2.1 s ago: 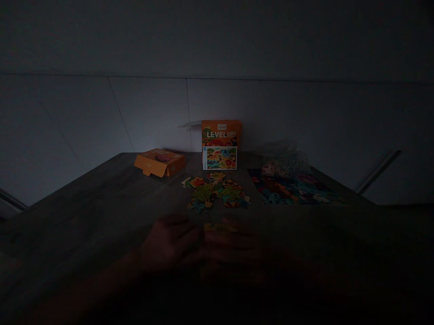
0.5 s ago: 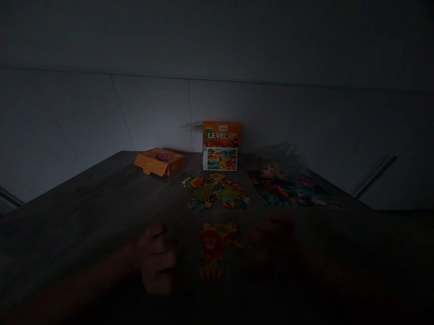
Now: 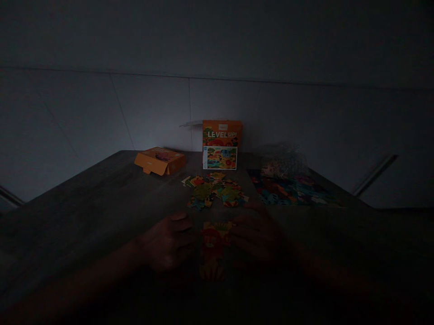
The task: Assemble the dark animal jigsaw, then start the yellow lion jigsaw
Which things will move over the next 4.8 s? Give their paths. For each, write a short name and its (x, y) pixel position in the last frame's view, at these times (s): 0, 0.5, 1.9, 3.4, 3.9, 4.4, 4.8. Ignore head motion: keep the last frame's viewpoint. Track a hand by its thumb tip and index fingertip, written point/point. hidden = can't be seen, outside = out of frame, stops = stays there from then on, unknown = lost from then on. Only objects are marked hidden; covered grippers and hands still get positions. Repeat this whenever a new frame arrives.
left hand: (200, 257)/(190, 252) (195, 271)/(217, 233) (204, 262)/(222, 227) (194, 220)/(195, 214) (191, 217)/(193, 214) (189, 207)/(190, 206) (188, 209)/(188, 207)
right hand: (234, 262)/(233, 243) (231, 266)/(218, 234) (223, 265)/(206, 240) (229, 228)/(227, 221) (227, 223)/(227, 220) (228, 221)/(227, 221) (229, 220)/(227, 218)

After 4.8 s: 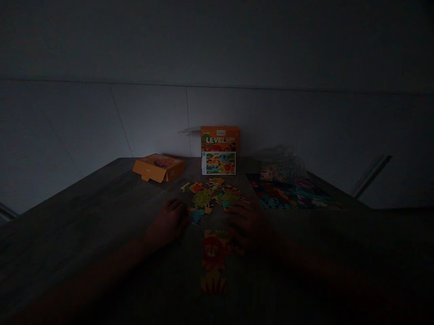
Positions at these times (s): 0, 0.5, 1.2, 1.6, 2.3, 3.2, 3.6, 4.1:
light blue and yellow jigsaw piece: (196, 217) (197, 218) (203, 221) (213, 233) (215, 235) (213, 227) (191, 206) hidden
left hand: (188, 217)/(188, 215) (193, 223)/(192, 212) (196, 220)/(196, 213) (205, 227)/(208, 224) (206, 242)/(202, 239) (201, 227)/(202, 228) (183, 206)/(182, 207) (199, 232)/(203, 217)
right hand: (230, 227)/(228, 225) (237, 225)/(231, 221) (233, 232)/(221, 221) (218, 251)/(217, 220) (227, 236)/(215, 222) (227, 227)/(224, 219) (240, 211)/(235, 211) (234, 213)/(233, 201)

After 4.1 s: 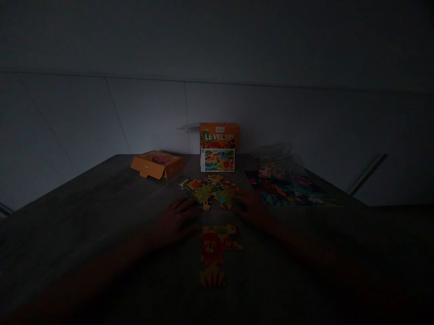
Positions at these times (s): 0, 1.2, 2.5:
left hand: (198, 227)/(202, 213) (192, 207)/(191, 193) (207, 205)/(205, 219)
right hand: (233, 210)/(232, 197) (236, 202)/(236, 205) (226, 215)/(230, 220)

